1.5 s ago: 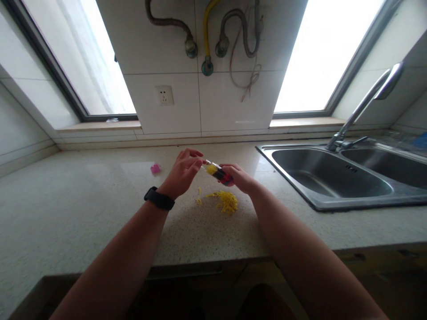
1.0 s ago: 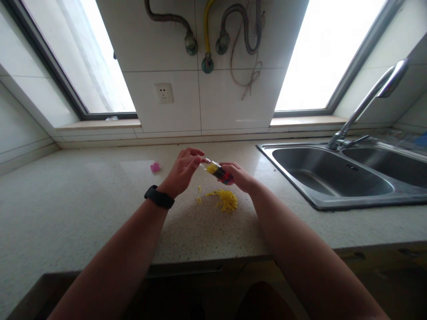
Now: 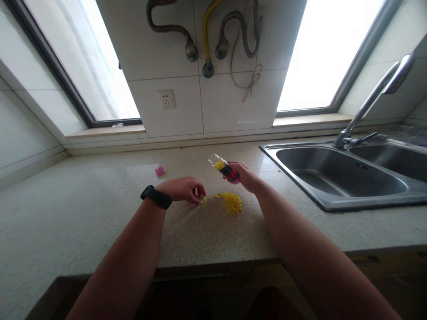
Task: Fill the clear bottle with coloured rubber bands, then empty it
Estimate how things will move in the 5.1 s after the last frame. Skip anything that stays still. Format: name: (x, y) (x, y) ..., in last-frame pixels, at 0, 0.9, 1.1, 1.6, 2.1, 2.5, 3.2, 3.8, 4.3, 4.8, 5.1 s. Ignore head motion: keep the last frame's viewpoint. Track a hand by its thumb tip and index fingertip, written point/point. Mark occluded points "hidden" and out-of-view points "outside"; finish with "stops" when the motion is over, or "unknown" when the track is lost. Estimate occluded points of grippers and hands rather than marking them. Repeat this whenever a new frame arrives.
clear bottle: (224, 168) (224, 169) (224, 169) (223, 169) (223, 168) (224, 167) (228, 166) (223, 175) (222, 177) stops
bunch of yellow rubber bands: hidden hidden hidden hidden hidden (227, 192) (207, 164) (206, 168) (207, 172) (211, 172) (211, 173)
left hand: (200, 204)/(205, 198) (213, 200)/(211, 200) (220, 198)/(219, 197) (223, 201)/(228, 189) (228, 199)/(230, 197) (226, 195)/(226, 195) (205, 169)/(204, 171) (203, 169)/(204, 171) (204, 174)/(204, 176) (208, 173)/(207, 173) (211, 173)/(204, 171)
right hand: (229, 165)/(224, 172) (228, 166)/(224, 172) (229, 165)/(224, 172) (229, 165)/(225, 172) (229, 165)/(224, 171) (229, 165)/(225, 172) (233, 164)/(228, 168) (225, 171)/(224, 177) (225, 173)/(225, 179) stops

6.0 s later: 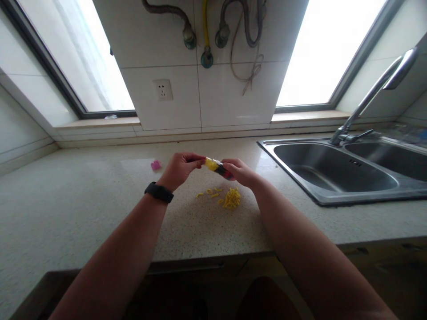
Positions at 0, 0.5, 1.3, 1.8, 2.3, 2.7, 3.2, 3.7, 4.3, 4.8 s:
right hand: (222, 165)/(221, 171) (223, 165)/(222, 171) (220, 168)/(220, 174) (219, 168)/(221, 176) (218, 165)/(219, 173) (219, 162)/(219, 171) (219, 162)/(218, 171) (224, 159)/(222, 168) stops

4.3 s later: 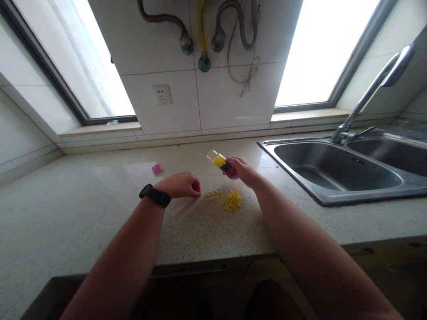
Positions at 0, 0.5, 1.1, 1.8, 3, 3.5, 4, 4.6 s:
bunch of yellow rubber bands: hidden (200, 195) (210, 194) (216, 192) (216, 192) (220, 195) (214, 195) (215, 198)
left hand: (201, 196)/(198, 196) (199, 196)/(197, 196) (209, 196)/(209, 193) (213, 190)/(213, 190) (213, 188)/(213, 188) (218, 194)/(219, 194) (213, 192)/(211, 192) (214, 198)/(212, 198)

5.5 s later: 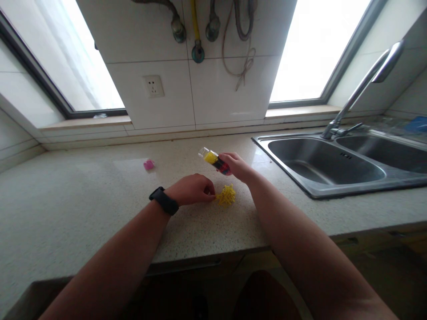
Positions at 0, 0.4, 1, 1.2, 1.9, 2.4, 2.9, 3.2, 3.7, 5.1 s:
clear bottle: (214, 161) (214, 160) (214, 160) (214, 161) (215, 164) (213, 167) (214, 166) (213, 167) (211, 167) (205, 160)
bunch of yellow rubber bands: (216, 196) (216, 199) (216, 202) (215, 200) (195, 156) (200, 160) hidden hidden hidden hidden
left hand: (215, 197)/(213, 197) (216, 200)/(213, 200) (210, 200)/(212, 200) (208, 198)/(210, 198) (192, 160)/(191, 158) (196, 162)/(196, 161) (196, 161)/(202, 161) (197, 160)/(202, 166) (202, 162)/(203, 170) (209, 165)/(209, 158)
right hand: (218, 156)/(216, 164) (218, 156)/(217, 165) (217, 156)/(216, 165) (218, 156)/(217, 165) (217, 158)/(217, 167) (214, 162)/(217, 170) (215, 160)/(217, 169) (214, 160)/(214, 169) (212, 161)/(213, 170) (212, 163)/(213, 157)

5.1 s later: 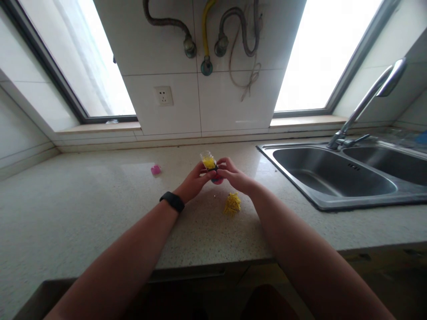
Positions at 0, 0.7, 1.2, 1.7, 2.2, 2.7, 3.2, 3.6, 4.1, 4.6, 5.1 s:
clear bottle: (211, 167) (211, 175) (213, 175) (213, 175) (214, 178) (216, 179) (217, 179) (217, 178) (217, 178) (216, 178) (215, 174)
bunch of yellow rubber bands: (233, 204) (233, 204) (230, 203) (226, 190) (230, 161) (225, 167) (224, 168) (224, 168) (224, 168) hidden hidden
left hand: (216, 173)/(215, 165) (215, 181)/(213, 175) (215, 182)/(213, 175) (216, 183)/(214, 175) (217, 185)/(215, 177) (219, 186)/(216, 178) (219, 186)/(216, 178) (219, 186)/(215, 178) (219, 186)/(216, 179) (219, 185)/(215, 178) (217, 182)/(214, 176)
right hand: (218, 170)/(219, 165) (246, 199)/(228, 191) (235, 203)/(228, 200) (231, 191)/(229, 189) (233, 163)/(234, 160) (232, 166)/(228, 164) (230, 166)/(222, 165) (232, 166)/(221, 160) (241, 169)/(231, 162) (235, 172)/(223, 162) (236, 172)/(233, 170)

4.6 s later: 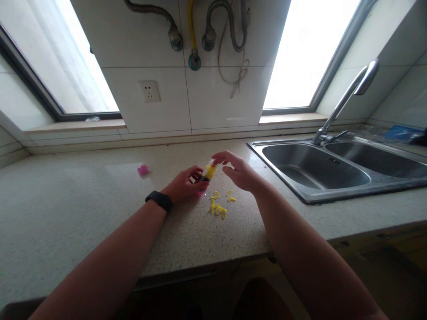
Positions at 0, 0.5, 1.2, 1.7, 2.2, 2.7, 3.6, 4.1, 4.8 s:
bunch of yellow rubber bands: (218, 208) (218, 208) (218, 208) (216, 202) (214, 203) (211, 206) (212, 209) (214, 208) (208, 212)
right hand: (225, 170)/(212, 160) (226, 170)/(223, 168) (231, 196)/(229, 196) (219, 191)/(216, 192) (219, 196)/(212, 195) (216, 214)/(207, 200) (222, 206)/(208, 205) (216, 205)/(210, 205) (212, 212)/(206, 212)

